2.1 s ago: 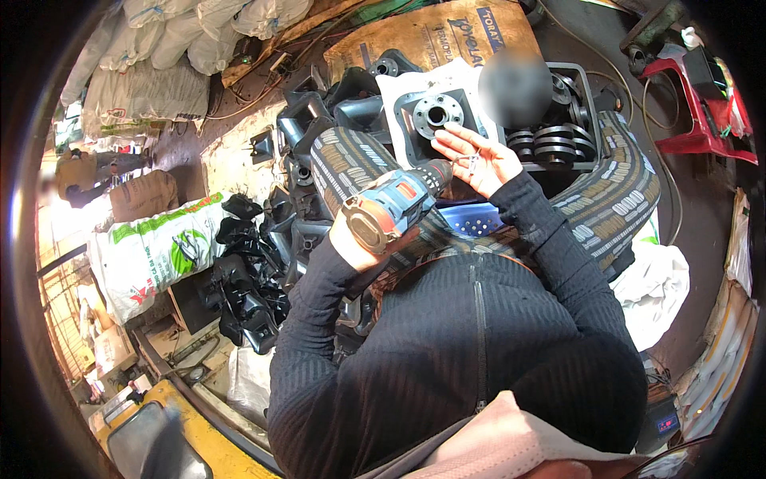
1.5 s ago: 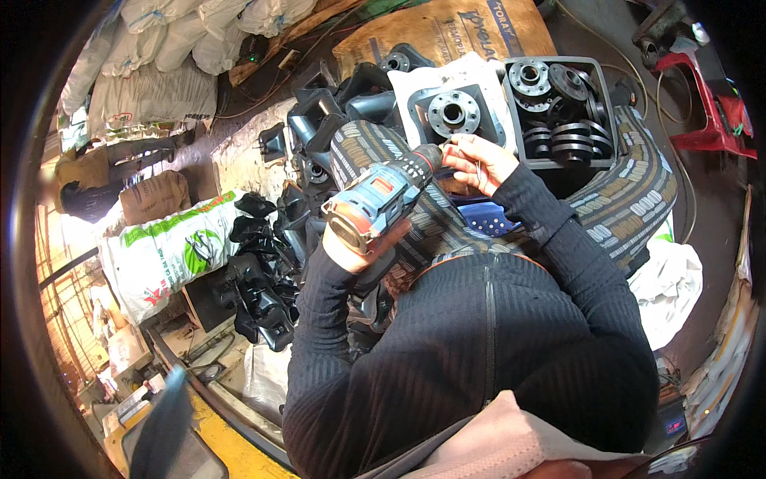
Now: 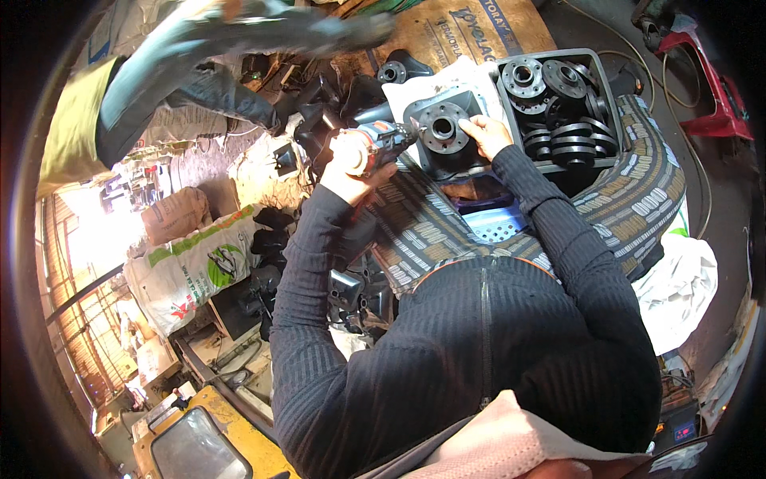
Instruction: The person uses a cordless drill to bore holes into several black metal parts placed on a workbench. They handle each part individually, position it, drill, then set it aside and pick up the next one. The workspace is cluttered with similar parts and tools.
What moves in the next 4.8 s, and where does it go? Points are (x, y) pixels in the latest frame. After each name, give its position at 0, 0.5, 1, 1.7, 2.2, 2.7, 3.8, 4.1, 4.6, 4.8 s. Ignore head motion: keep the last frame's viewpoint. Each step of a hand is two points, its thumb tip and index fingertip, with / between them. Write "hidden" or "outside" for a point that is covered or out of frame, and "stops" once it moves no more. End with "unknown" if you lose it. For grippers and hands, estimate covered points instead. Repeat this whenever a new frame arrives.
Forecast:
blue and red cordless drill: (369, 146) (368, 126) (374, 119) (387, 124) (380, 149) (394, 213) (402, 197) (405, 208) (420, 210) (405, 190)
handful of small screws: hidden hidden hidden hidden hidden (494, 155) (477, 177) (479, 177) (477, 175) hidden
left hand: (389, 170)/(383, 133) (385, 150)/(379, 143) (396, 147)/(388, 112) (391, 150)/(393, 113) (388, 176)/(388, 140) (415, 240)/(411, 209) (425, 225)/(420, 194) (426, 232)/(421, 206) (425, 231)/(421, 183) (422, 215)/(423, 180)
right hand: (459, 124)/(462, 131) (456, 119)/(459, 131) (454, 124)/(462, 132) (457, 144)/(472, 149) (456, 133)/(471, 139) (491, 134)/(477, 125) (471, 151)/(456, 150) (473, 145)/(459, 149) (470, 148)/(449, 152) (473, 146)/(456, 150)

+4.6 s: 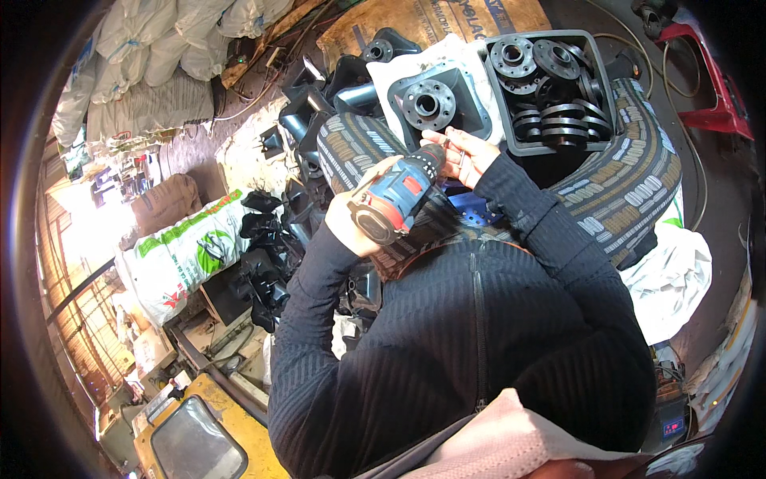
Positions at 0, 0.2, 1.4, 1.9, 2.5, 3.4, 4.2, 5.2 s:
blue and red cordless drill: (399, 194) (383, 175) (396, 131) (394, 171) (402, 196) (363, 158) (369, 159) (416, 195)
handful of small screws: (461, 157) hidden hidden (485, 127) (463, 146) hidden hidden (480, 132)
left hand: (404, 215)/(400, 166) (401, 199)/(402, 164) (399, 163)/(396, 144) (417, 200)/(415, 169) (424, 221)/(420, 185) (375, 185)/(371, 157) (375, 180)/(375, 150) (437, 219)/(437, 183)
right hand: (453, 129)/(431, 134) (458, 128)/(439, 132) (445, 110)/(447, 124) (481, 108)/(464, 97) (461, 122)/(449, 117) (453, 111)/(457, 110) (444, 117)/(449, 122) (474, 131)/(466, 93)

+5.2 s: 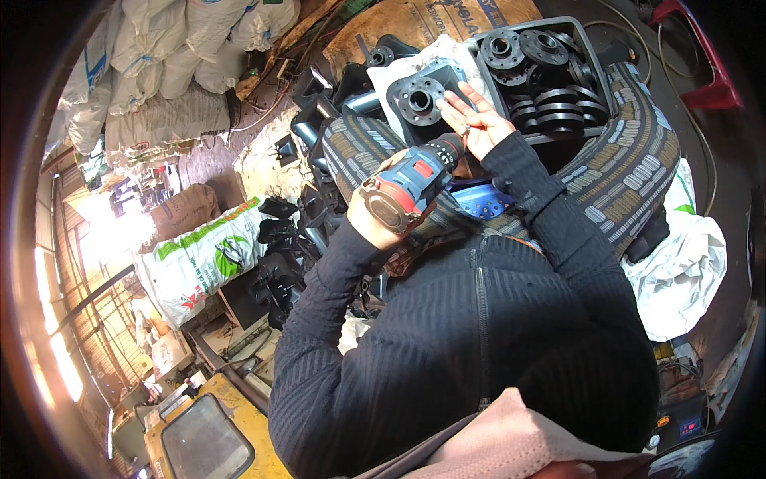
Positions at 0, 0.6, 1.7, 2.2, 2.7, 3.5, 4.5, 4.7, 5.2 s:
blue and red cordless drill: (409, 186) (410, 190) (370, 116) (372, 114) (381, 105) (411, 230) stops
black square horn with flange attached: (425, 101) (425, 101) (430, 107) (429, 109) (430, 105) (344, 119) (357, 104) stops
black square horn: hidden hidden hidden hidden hidden hidden (391, 251) (384, 276) (353, 248)
left hand: (430, 208)/(427, 172) (421, 211)/(425, 180) (388, 135)/(381, 112) (382, 123)/(392, 100) (390, 130)/(383, 100) (308, 167)/(316, 157) (400, 249)/(393, 245) (385, 252)/(375, 253) (357, 241)/(363, 242)
right hand: (468, 124)/(459, 88) (463, 122)/(457, 93) (441, 105)/(441, 91) (441, 110)/(440, 97) (436, 105)/(435, 95) (388, 96)/(377, 80) (608, 114)/(610, 102) (605, 105)/(607, 94) (606, 103)/(602, 99)

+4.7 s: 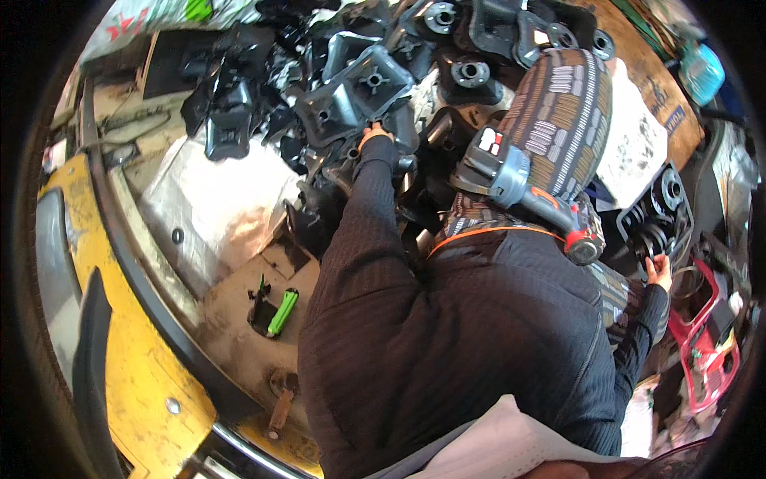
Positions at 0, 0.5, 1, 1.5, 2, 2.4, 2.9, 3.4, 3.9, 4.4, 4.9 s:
blue and red cordless drill: (530, 198) (530, 198) (530, 198) (530, 198) (530, 198) (530, 198) (530, 198) (530, 198) (530, 198) (530, 198) (543, 208)
black square horn: (365, 153) (377, 103) (659, 154) (622, 149) stops
round black flange with holes: (652, 243) (656, 267) (676, 234) (628, 144) (645, 156) stops
left hand: (393, 135)/(378, 125) (390, 103)/(389, 107) (646, 137)/(652, 126) (610, 110)/(612, 99) (591, 111)/(594, 100) (586, 87)/(585, 79) (589, 101)/(592, 92) (592, 104)/(596, 97) (593, 101)/(598, 97) (615, 137)/(618, 132) (520, 220)/(561, 192)
right hand: (648, 263)/(655, 263) (662, 277)/(661, 271) (675, 243)/(675, 234) (638, 151)/(634, 145) (683, 301)/(687, 298) (583, 282)/(585, 280) (577, 279)/(578, 279) (587, 283)/(584, 283) (598, 294)/(598, 293) (637, 346)/(628, 348) (656, 205)/(653, 186)

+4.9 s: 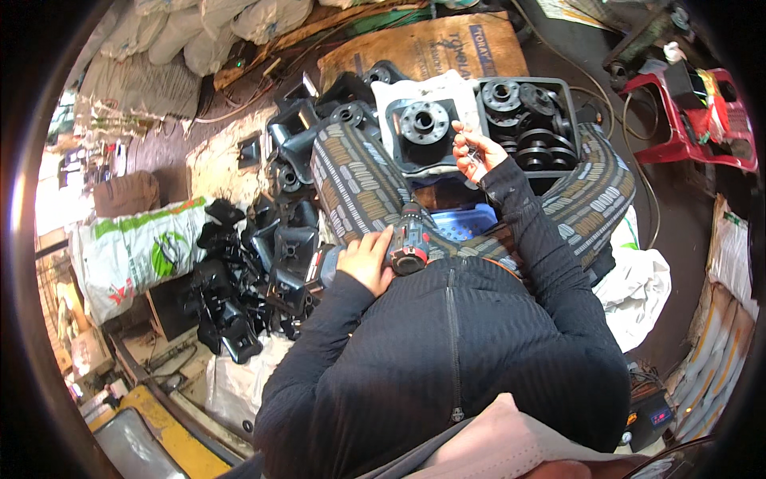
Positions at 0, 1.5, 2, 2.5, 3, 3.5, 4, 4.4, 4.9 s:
blue and red cordless drill: (405, 245) (338, 144) (351, 125) (351, 111) (353, 104) (361, 99) (360, 118) (363, 110) (364, 119)
black square horn: (424, 134) (424, 134) (424, 137) (424, 131) (425, 127) (430, 127) (429, 124) stops
left hand: (386, 272)/(390, 228) (357, 172)/(346, 144) (360, 152)/(357, 117) (362, 137)/(354, 107) (369, 130)/(360, 104) (366, 122)/(373, 98) (364, 136)/(366, 118) stops
right hand: (470, 135)/(454, 128) (465, 126)/(458, 131) (431, 126)/(435, 135) (426, 124)/(430, 135) (426, 123)/(429, 134) (428, 130)/(436, 142) (428, 143)/(438, 151) (433, 130)/(437, 140) (428, 140)/(435, 149)

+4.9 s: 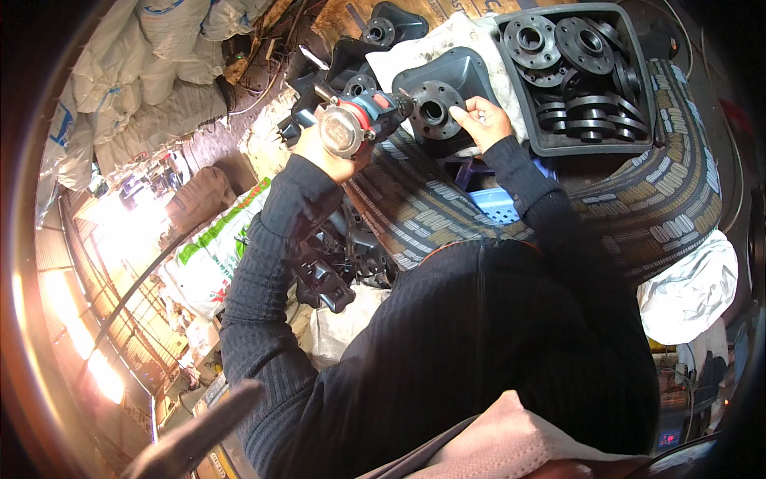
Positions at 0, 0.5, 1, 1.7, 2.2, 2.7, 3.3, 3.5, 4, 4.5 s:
blue and red cordless drill: (361, 121) (341, 175) (393, 223) (382, 228) (386, 232) (365, 193) (357, 175) (356, 175) (368, 160) (378, 167)
left hand: (365, 145)/(360, 122) (369, 199)/(361, 169) (411, 250)/(405, 216) (398, 257)/(395, 232) (397, 249)/(398, 228) (378, 215)/(379, 191) (362, 203)/(364, 176) (363, 199)/(363, 171) (370, 185)/(366, 167) (378, 188)/(373, 170)
right hand: (451, 112)/(462, 119) (484, 99)/(474, 95) (492, 149)/(468, 132) (470, 147)/(461, 134) (467, 145)/(460, 136) (488, 106)/(478, 110) (461, 98)/(465, 106) (460, 98)/(463, 109) (461, 101)/(462, 110) (460, 107)/(462, 114)

